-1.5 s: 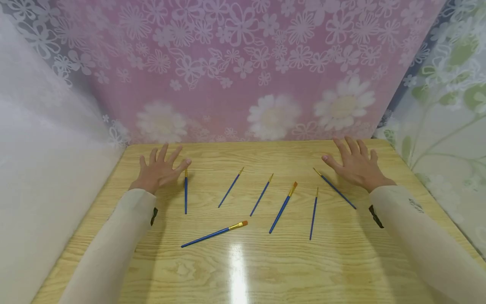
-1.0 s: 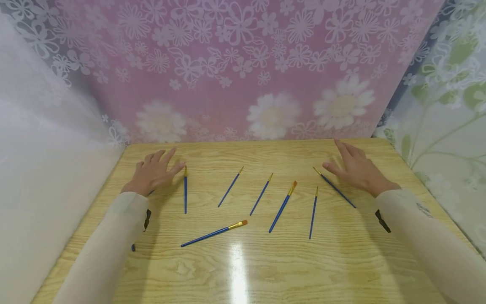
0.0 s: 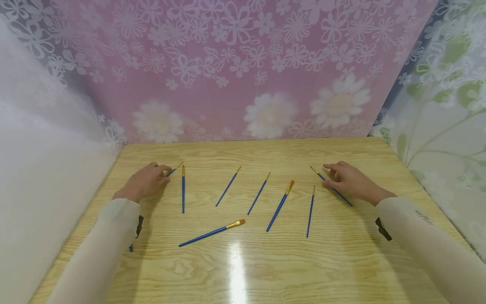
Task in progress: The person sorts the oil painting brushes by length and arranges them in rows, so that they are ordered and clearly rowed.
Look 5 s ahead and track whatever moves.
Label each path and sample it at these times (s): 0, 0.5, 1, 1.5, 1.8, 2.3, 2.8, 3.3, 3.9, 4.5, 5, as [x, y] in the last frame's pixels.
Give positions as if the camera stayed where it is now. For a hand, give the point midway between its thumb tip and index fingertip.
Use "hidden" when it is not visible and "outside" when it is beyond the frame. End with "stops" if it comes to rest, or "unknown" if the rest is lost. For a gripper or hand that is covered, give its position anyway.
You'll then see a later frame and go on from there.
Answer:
thin blue paintbrush: [166, 177] [167, 178] [166, 179] [166, 178] [166, 177] [179, 176] [193, 171] [204, 172] [207, 172] [207, 172] [209, 167]
left hand: [177, 175] [176, 176] [175, 177] [173, 177] [176, 175] [190, 171] [202, 170] [213, 168] [216, 169] [216, 168] [230, 174]

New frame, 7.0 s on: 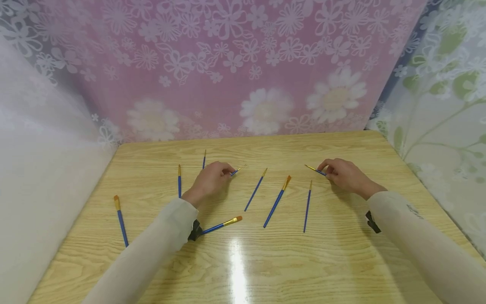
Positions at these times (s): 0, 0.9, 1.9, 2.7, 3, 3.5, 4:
thin blue paintbrush: [227, 177] [213, 171] stops
left hand: [238, 174] [223, 163] [222, 163] [248, 176] [255, 181] [263, 187] [261, 186]

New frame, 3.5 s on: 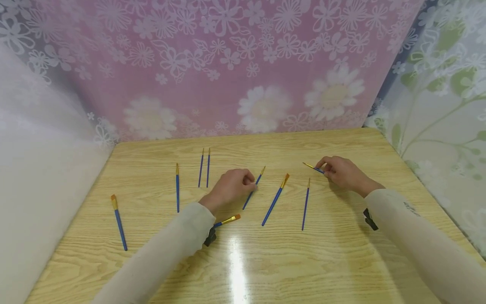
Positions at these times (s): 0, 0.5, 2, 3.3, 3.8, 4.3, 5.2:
thin blue paintbrush: [254, 187] [253, 184] [246, 176] [216, 167] stops
left hand: [261, 185] [259, 184] [253, 177] [226, 166] [225, 165] [203, 164] [185, 183]

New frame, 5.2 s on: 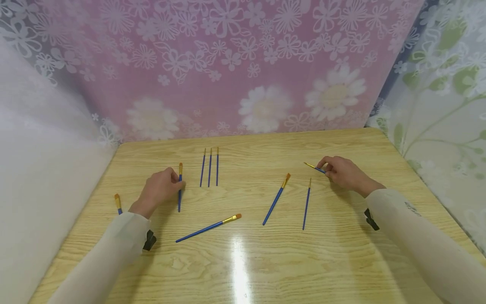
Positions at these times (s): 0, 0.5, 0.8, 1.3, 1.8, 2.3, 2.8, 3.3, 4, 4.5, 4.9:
wide blue paintbrush: [180, 187] [176, 187] [175, 183] [173, 182] [175, 189] [176, 201] [172, 216] [169, 223] [171, 224] [172, 220] [172, 220]
left hand: [187, 182] [185, 183] [183, 184] [182, 182] [185, 184] [189, 190] [186, 207] [184, 214] [186, 213] [201, 212] [214, 218]

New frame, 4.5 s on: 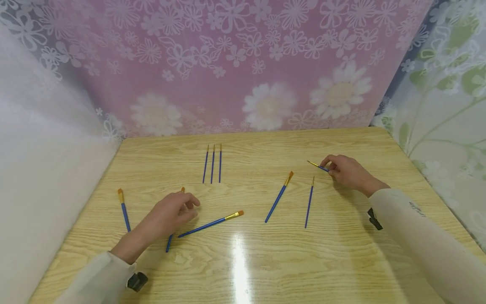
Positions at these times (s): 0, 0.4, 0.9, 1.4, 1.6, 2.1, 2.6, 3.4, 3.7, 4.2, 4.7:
left hand: [203, 208] [217, 215] [221, 222] [223, 224] [222, 224] [217, 211] [221, 207] [226, 210] [226, 211] [214, 204] [189, 208]

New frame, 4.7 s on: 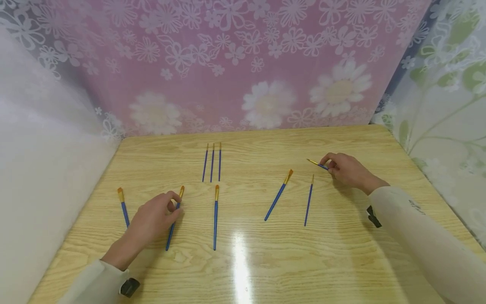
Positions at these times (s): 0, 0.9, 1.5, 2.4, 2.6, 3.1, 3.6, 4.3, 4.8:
wide blue paintbrush: [175, 218] [175, 215] [186, 214] [204, 217] stops
left hand: [188, 207] [186, 211] [199, 204] [215, 208] [215, 208] [204, 202] [167, 197] [134, 203] [140, 204]

